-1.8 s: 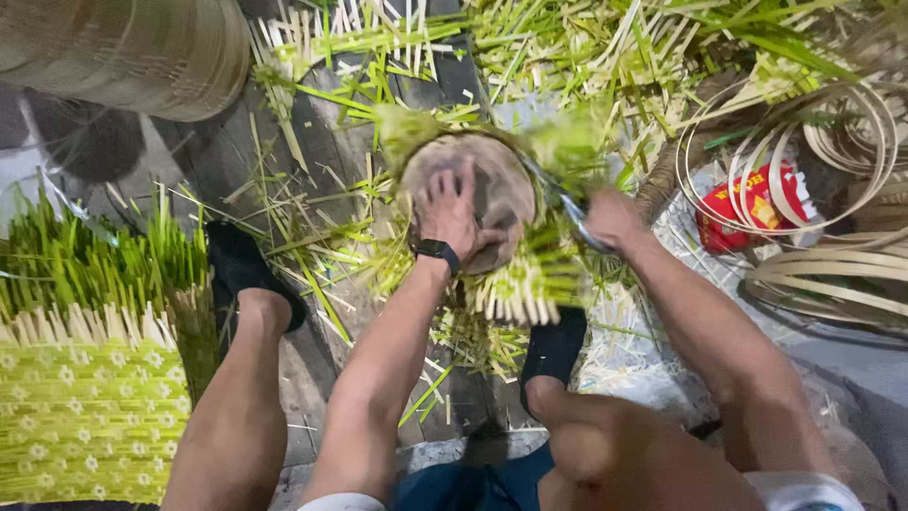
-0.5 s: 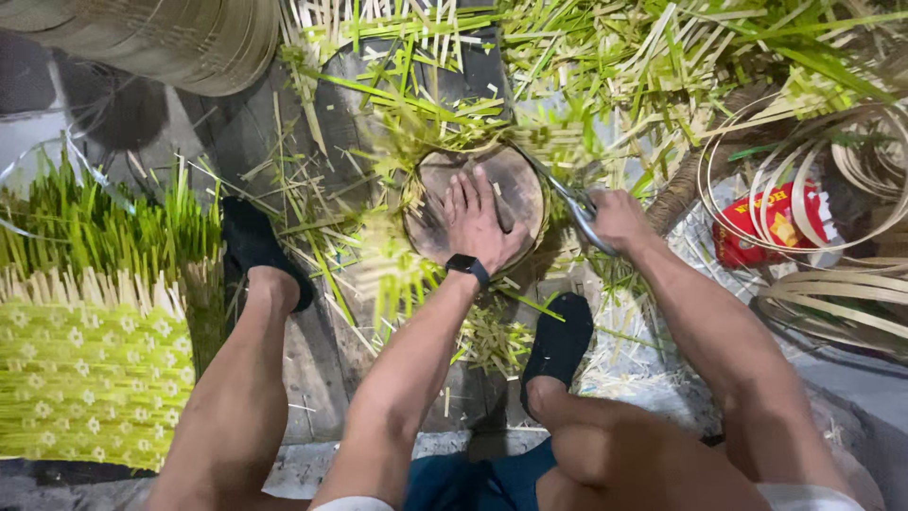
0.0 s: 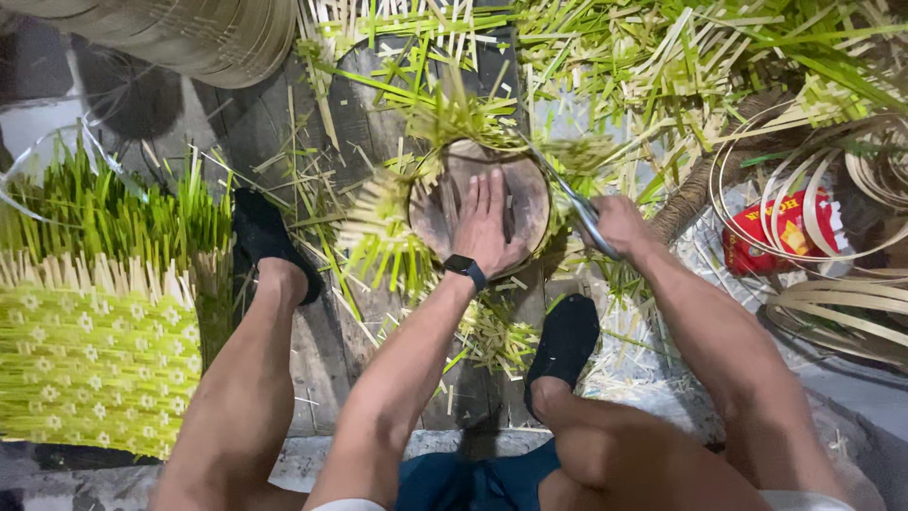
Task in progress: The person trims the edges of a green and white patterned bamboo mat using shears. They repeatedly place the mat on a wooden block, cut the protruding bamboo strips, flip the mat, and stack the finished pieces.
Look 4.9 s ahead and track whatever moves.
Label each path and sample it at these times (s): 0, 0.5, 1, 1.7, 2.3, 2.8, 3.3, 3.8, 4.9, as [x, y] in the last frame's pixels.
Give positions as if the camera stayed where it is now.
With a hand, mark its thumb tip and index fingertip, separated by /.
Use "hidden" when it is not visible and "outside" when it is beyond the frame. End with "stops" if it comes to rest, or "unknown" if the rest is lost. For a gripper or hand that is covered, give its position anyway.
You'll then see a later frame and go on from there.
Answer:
large metal shears: [577, 204] [563, 193] [549, 193] [565, 212] [560, 216] [555, 208] [632, 280] [555, 193] [584, 171]
round wooden block with handles: [480, 207] [480, 215] [471, 217] [461, 220] [462, 221] [465, 219] [473, 228] stops
green and white woven bamboo mat: [468, 209] [473, 208] [468, 211] [463, 219] [464, 223] [467, 222] [473, 231] [471, 231] [478, 233]
bunch of bamboo mat offcuts: hidden hidden hidden hidden [520, 127] [520, 127] [520, 127] [520, 127] [683, 51]
left hand: [526, 232]/[485, 171] [481, 233]/[503, 193] [473, 237]/[503, 204] [471, 266]/[487, 240] [509, 222]/[450, 189] [513, 220]/[452, 187] [460, 191]/[431, 158] [453, 195]/[430, 163] [474, 185]/[456, 161]
right hand: [577, 225]/[593, 224] [574, 208]/[597, 209] [577, 218]/[576, 218] [583, 217]/[601, 217] [576, 229]/[594, 240] [570, 231]/[571, 236] [619, 271]/[630, 262] [569, 207]/[587, 203] [687, 54]/[663, 58]

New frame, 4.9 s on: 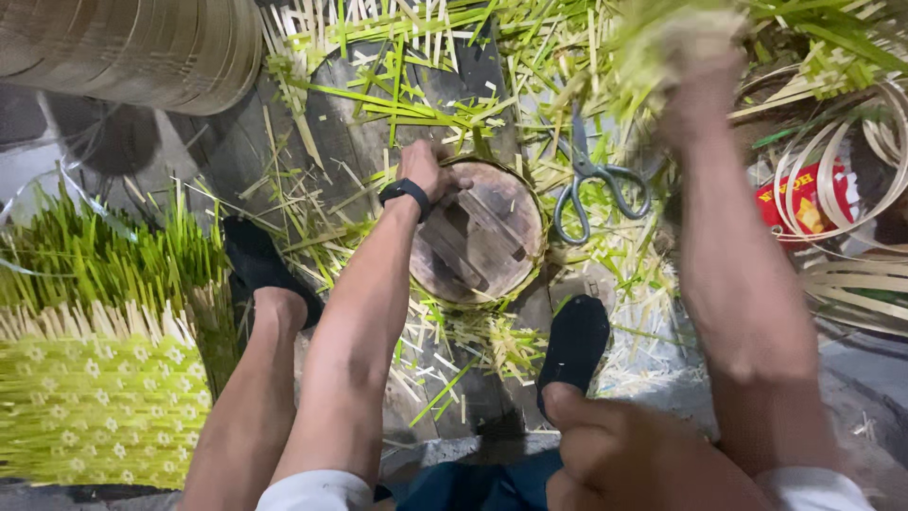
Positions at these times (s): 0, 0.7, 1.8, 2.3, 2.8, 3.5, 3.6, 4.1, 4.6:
large metal shears: [585, 170] [585, 170] [585, 170] [585, 170] [613, 210] [561, 179] [544, 171] [555, 161] [556, 163]
round wooden block with handles: [474, 231] [475, 239] [474, 182] [457, 198] [462, 210] [465, 211] [469, 208] [468, 213] [466, 219]
green and white woven bamboo mat: [475, 234] [475, 241] [474, 184] [457, 199] [462, 211] [465, 211] [469, 208] [468, 214] [467, 221]
left hand: [466, 187]/[446, 163] [473, 177]/[469, 155] [443, 240]/[427, 259] [455, 228]/[396, 199] [494, 237]/[452, 164] [515, 215]/[448, 168] [516, 223]/[451, 170] [506, 252]/[475, 174] [489, 275]/[498, 195]
right hand: [678, 30]/[652, 37] [503, 198]/[522, 187] [528, 220]/[547, 228] [568, 212]/[608, 177] [603, 223]/[628, 212] [580, 185]/[605, 160] [579, 177]/[597, 153] [592, 162]/[604, 164] [585, 163]/[599, 147]

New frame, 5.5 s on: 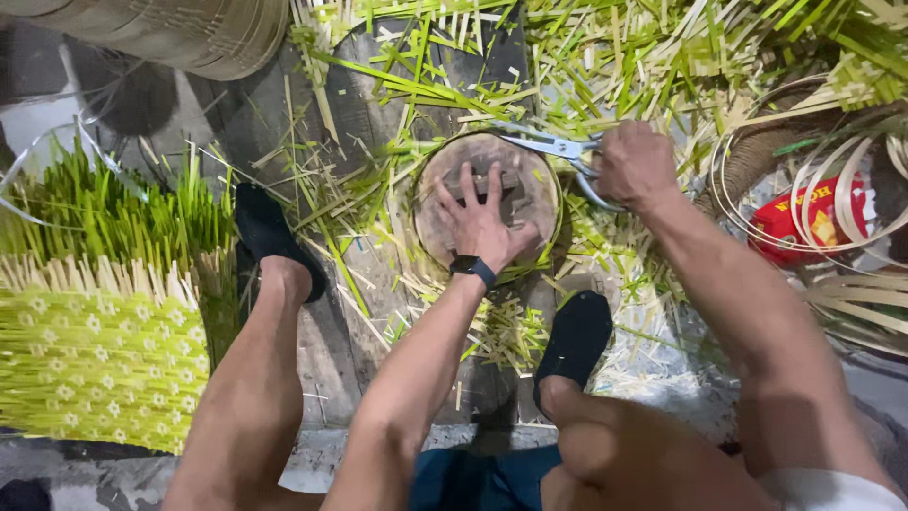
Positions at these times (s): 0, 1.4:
large metal shears: [569, 149] [597, 165]
right hand: [600, 164]/[616, 145] [606, 191]/[628, 170]

